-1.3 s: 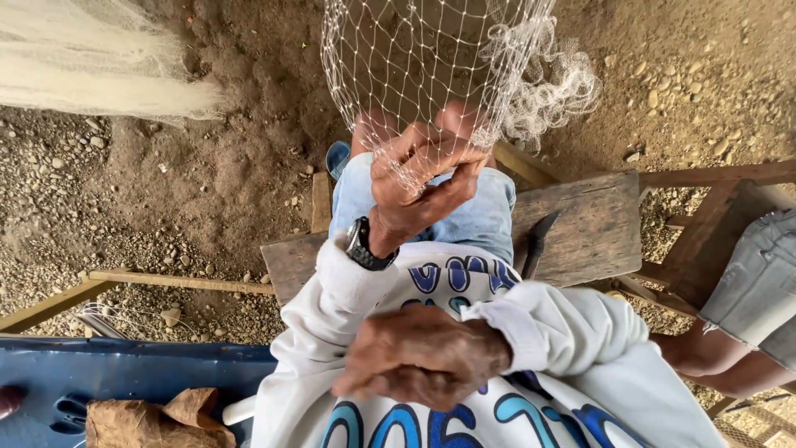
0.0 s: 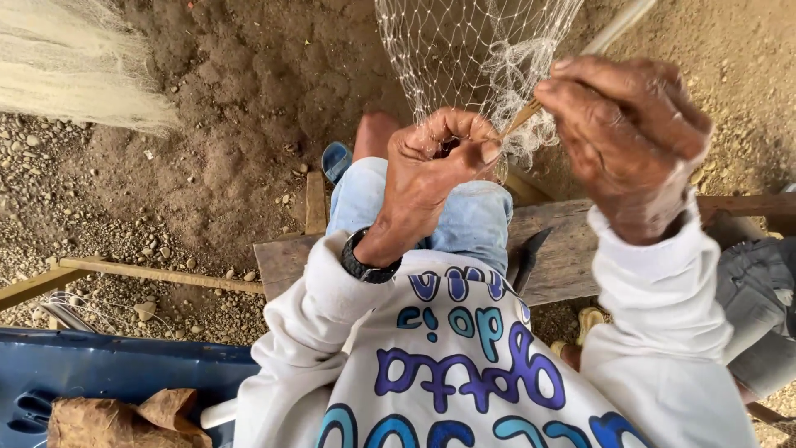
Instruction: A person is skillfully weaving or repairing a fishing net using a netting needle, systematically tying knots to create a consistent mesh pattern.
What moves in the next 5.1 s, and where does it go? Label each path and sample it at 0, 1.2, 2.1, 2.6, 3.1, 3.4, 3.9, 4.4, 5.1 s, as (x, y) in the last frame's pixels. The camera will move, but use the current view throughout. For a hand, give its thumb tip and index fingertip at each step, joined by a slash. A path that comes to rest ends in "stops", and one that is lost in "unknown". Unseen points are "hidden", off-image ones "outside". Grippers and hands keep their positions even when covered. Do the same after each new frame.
white mesh fishing net: (473, 62) (473, 60) (481, 79) (480, 88) (474, 89) (466, 96) (465, 87) (477, 68) (459, 64)
wooden netting needle with white line: (582, 62) hidden (468, 245) (460, 239) (522, 256) (526, 236) (533, 192) (544, 131) (503, 232)
left hand: (497, 146)/(492, 144) (489, 125)/(485, 129) (491, 150)/(489, 147) (482, 157)/(485, 148) (475, 150)/(476, 132) (483, 165)/(477, 143) (482, 156)/(482, 148) (503, 159)/(493, 152) (476, 134)/(473, 125)
right hand: (546, 77)/(549, 82) (557, 298)/(496, 293) (468, 246)/(450, 243) (463, 242)/(450, 240) (533, 245)/(519, 229) (497, 279)/(485, 252) (476, 237)/(436, 230) (544, 109)/(549, 109) (517, 290)/(556, 299)

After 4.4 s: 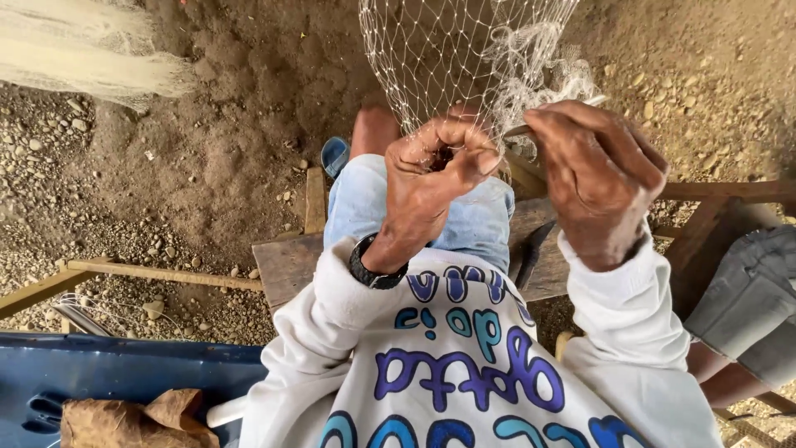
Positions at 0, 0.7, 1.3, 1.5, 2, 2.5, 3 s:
white mesh fishing net: (466, 65) (449, 60) (453, 67) (446, 62) (451, 70) (448, 72) (455, 70)
wooden netting needle with white line: (541, 129) (497, 238) (540, 224) (761, 158) (505, 226) (499, 218) (506, 149)
left hand: (496, 161)/(485, 154) (468, 135)/(466, 125) (469, 138)/(477, 127) (448, 133)/(459, 122) (463, 144)/(470, 125) (467, 141)/(468, 119) (479, 142)/(474, 123)
right hand: (541, 105)/(545, 107) (513, 298)/(553, 308) (613, 198)/(602, 174) outside (505, 195)/(500, 176) (510, 193)/(503, 165) (506, 145)/(501, 132)

